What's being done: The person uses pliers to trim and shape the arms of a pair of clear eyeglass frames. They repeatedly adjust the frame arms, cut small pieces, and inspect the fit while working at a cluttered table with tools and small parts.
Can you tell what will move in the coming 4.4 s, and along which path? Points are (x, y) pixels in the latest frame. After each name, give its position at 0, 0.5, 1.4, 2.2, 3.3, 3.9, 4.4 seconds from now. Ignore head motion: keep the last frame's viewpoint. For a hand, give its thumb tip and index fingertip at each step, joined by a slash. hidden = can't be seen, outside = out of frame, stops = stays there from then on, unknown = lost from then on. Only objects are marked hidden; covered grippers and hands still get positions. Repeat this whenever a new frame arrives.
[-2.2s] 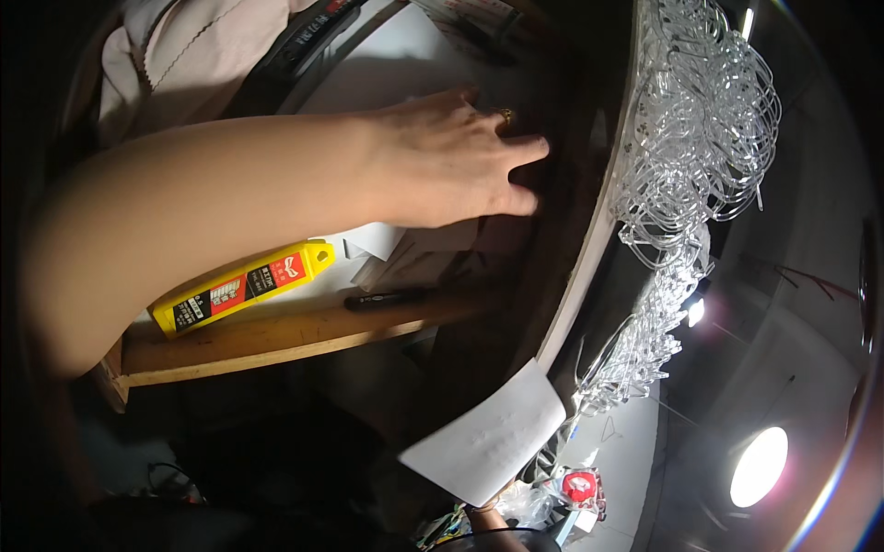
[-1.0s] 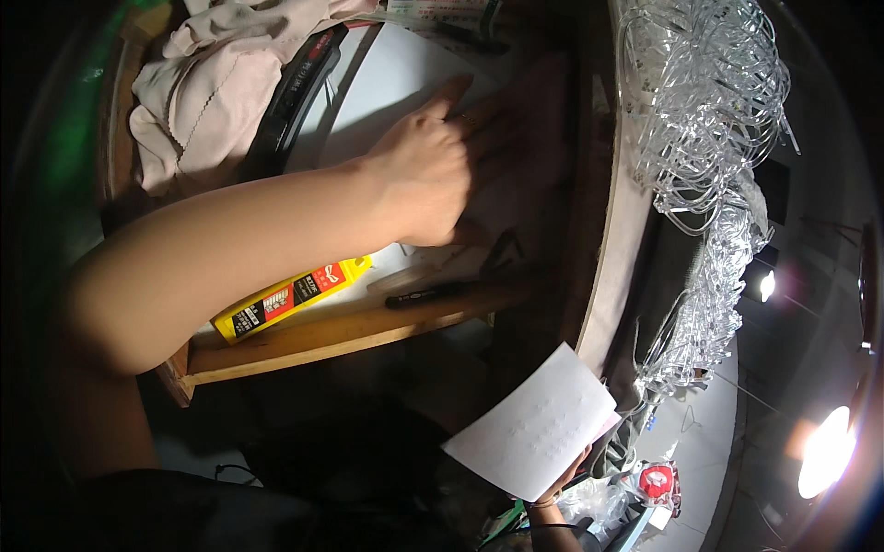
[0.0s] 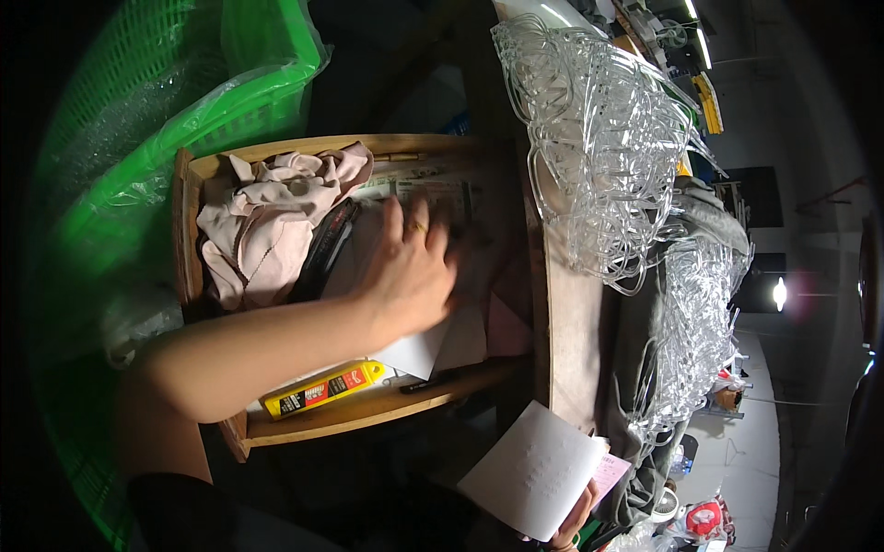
pink and white receipt pad: (541, 472) (541, 470) (537, 454) (541, 455) (566, 471) (564, 472) (615, 486)
black pen: (431, 384) (431, 384) hidden hidden (531, 429) (540, 417) (572, 450)
pale pink cloth: (274, 221) (274, 221) (377, 215) (302, 216) stops
black utility knife: (326, 251) (326, 251) (408, 296) (395, 320) stops
white paper sheets: (407, 310) (397, 315) (458, 337) stops
left hand: (441, 305)/(437, 256) (467, 318)/(484, 250) (422, 320)/(383, 237) (430, 422)/(427, 393) (537, 499)/(558, 471) (555, 508)/(589, 487) (554, 500)/(548, 461)
right hand: (541, 506)/(570, 475) (544, 502)/(570, 475) (552, 488)/(571, 461) (548, 488)/(568, 464) (582, 478)/(599, 463) (567, 475)/(581, 459) (625, 498)/(649, 479)

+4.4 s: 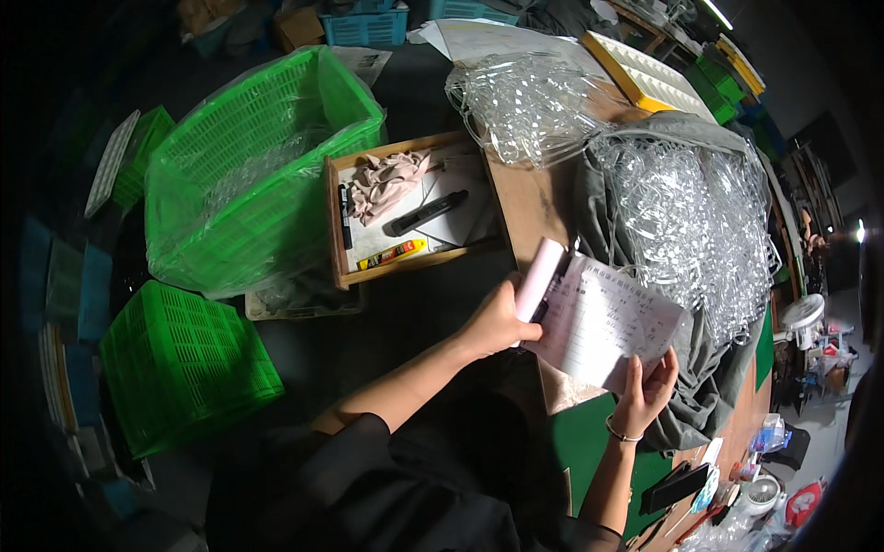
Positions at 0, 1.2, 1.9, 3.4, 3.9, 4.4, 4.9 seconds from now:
pink and white receipt pad: (597, 317) (401, 216) hidden hidden hidden hidden hidden
black pen: (550, 287) (362, 232) hidden hidden hidden hidden hidden
green basket with plastic liner: (256, 172) (256, 172) (256, 172) (290, 187) (320, 195) (328, 229) (328, 229)
left hand: (538, 326)/(529, 293) (331, 216)/(340, 220) (467, 165)/(486, 180) (317, 205)/(299, 194) (311, 229)/(293, 200) (556, 430)/(581, 409) outside/(600, 527)
right hand: (635, 360)/(661, 342) (448, 297)/(453, 269) (496, 453)/(507, 435) (561, 489)/(561, 486) (589, 538)/(606, 539) (576, 544)/(585, 550) (596, 542)/(601, 526)

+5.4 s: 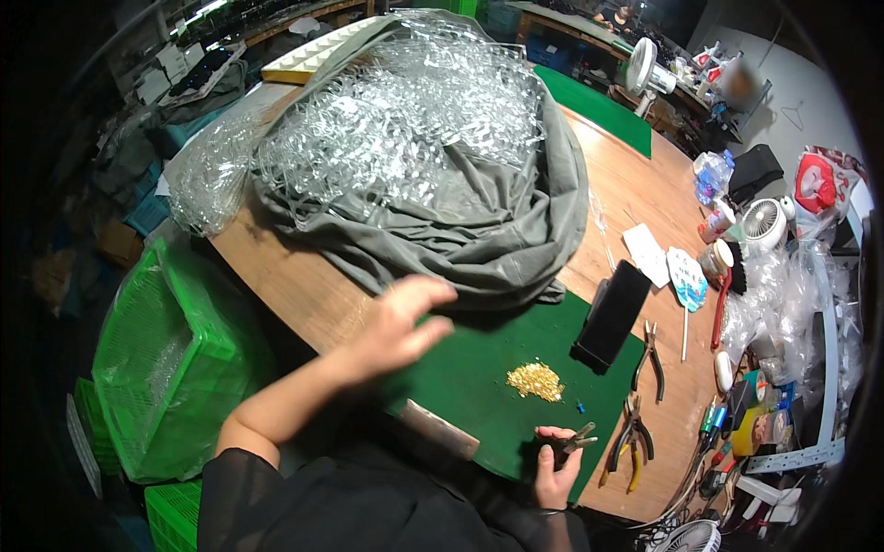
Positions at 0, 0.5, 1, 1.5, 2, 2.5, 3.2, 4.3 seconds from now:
black-handled flat-jaw pliers: (573, 442) (554, 432) (534, 458) (488, 413) (518, 408) (501, 417) (523, 398) (530, 465)
clear eyeglass frame: hidden (464, 195) (410, 304) (395, 370) (406, 384) (418, 378) (418, 372) (449, 396)
left hand: (445, 328)/(451, 291) (455, 205)/(442, 209) (387, 339)/(414, 258) (429, 457)/(432, 412) (433, 468)/(436, 389) (453, 453)/(450, 383) (455, 453)/(455, 378) (475, 473)/(497, 409)
right hand: (541, 445)/(551, 434) (525, 428)/(537, 435) (513, 452)/(523, 451) (500, 429)/(512, 391) (510, 421)/(521, 413) (506, 431)/(510, 419) (521, 409)/(528, 402) (478, 444)/(490, 439)

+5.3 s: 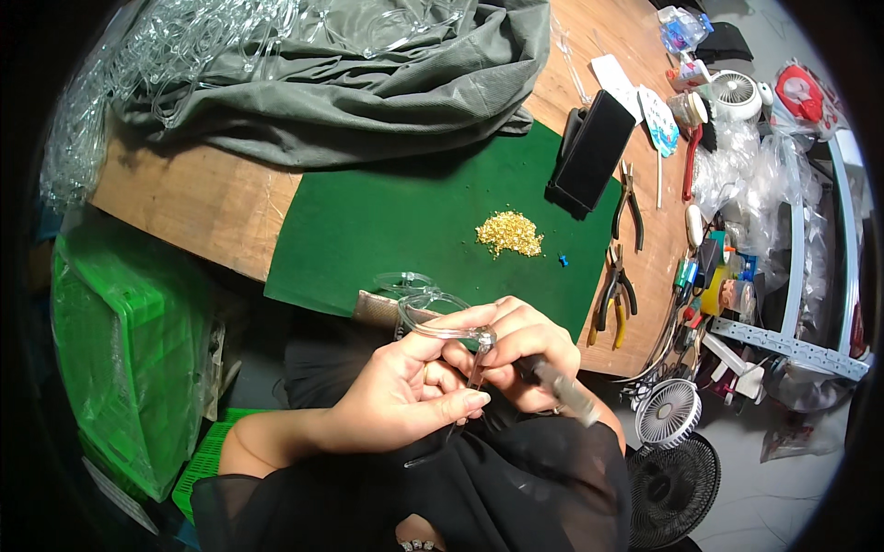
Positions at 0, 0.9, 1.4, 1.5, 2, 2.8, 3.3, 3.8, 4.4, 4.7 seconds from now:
black-handled flat-jaw pliers: (555, 382) (547, 402) (546, 404) (546, 405) (543, 408) (489, 375) (481, 387) (479, 387) (499, 339) (484, 287)
clear eyeglass frame: (424, 297) (416, 296) (418, 296) (419, 296) (416, 294) (411, 289) (434, 279) (428, 278) (375, 251) (385, 243)
left hand: (473, 404)/(481, 308) (477, 413)/(486, 315) (473, 413)/(483, 316) (473, 412)/(483, 317) (469, 409)/(482, 315) (456, 403)/(471, 320) (476, 425)/(488, 357) (476, 413)/(487, 363) (436, 379)/(437, 313) (433, 372)/(440, 314)
right hand: (475, 371)/(489, 356) (473, 381)/(490, 365) (469, 381)/(490, 362) (470, 382)/(490, 363) (469, 379)/(489, 363) (487, 383)/(489, 352) (485, 373)/(492, 351) (475, 368)/(486, 352) (500, 345)/(503, 316) (495, 303)/(494, 286)

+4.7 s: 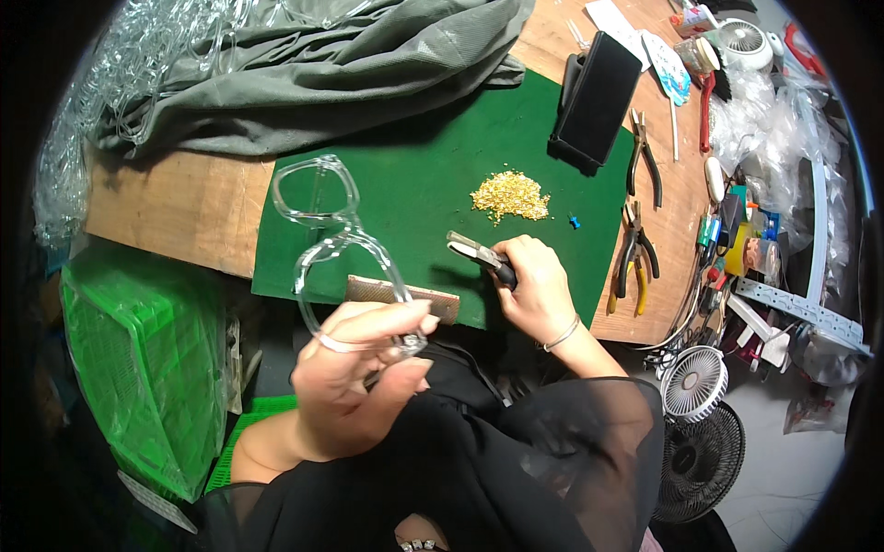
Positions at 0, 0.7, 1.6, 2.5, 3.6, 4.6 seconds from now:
black-handled flat-jaw pliers: (488, 258) (579, 298) (583, 385) (508, 345) (500, 371) (524, 275)
clear eyeglass frame: (351, 228) (383, 266) (413, 272) (404, 268) (435, 253) (357, 222)
left hand: (422, 367)/(420, 304) (477, 378)/(464, 269) (486, 403)/(495, 296) (468, 401)/(476, 303) (483, 398)/(498, 347) (435, 373)/(432, 325)
right hand: (501, 275)/(498, 256) (502, 300)/(515, 291) (473, 370)/(496, 352) (513, 345)/(503, 313) (498, 346)/(503, 330) (514, 294)/(521, 277)

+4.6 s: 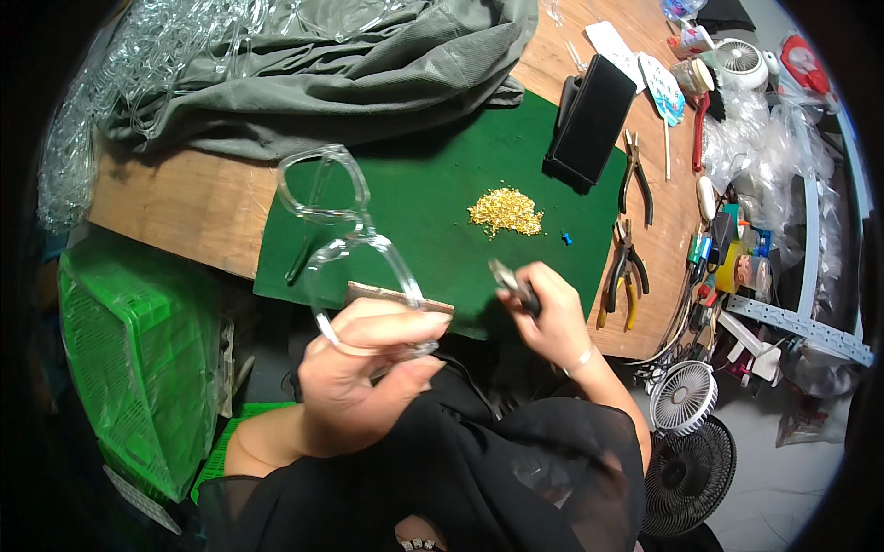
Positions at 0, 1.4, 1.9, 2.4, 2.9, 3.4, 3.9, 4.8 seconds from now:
black-handled flat-jaw pliers: (517, 287) (549, 313) (537, 405) (536, 415) (525, 365) (503, 359) (505, 361) (498, 356)
clear eyeglass frame: (363, 228) (442, 225) (441, 232) (456, 238) (458, 248) (469, 269) (485, 280) (467, 255)
left hand: (431, 373)/(430, 325) (464, 355)/(398, 238) (459, 362)/(379, 246) (465, 365)/(394, 245) (456, 367)/(373, 246) (480, 400)/(397, 271) (490, 411)/(412, 276) (482, 390)/(395, 267)
right hand: (507, 305)/(514, 289) (492, 318)/(498, 300) (449, 355)/(473, 350) (454, 363)/(476, 352) (503, 350)/(506, 319) (523, 361)/(502, 322) (526, 364)/(503, 324) (492, 373)/(493, 341)

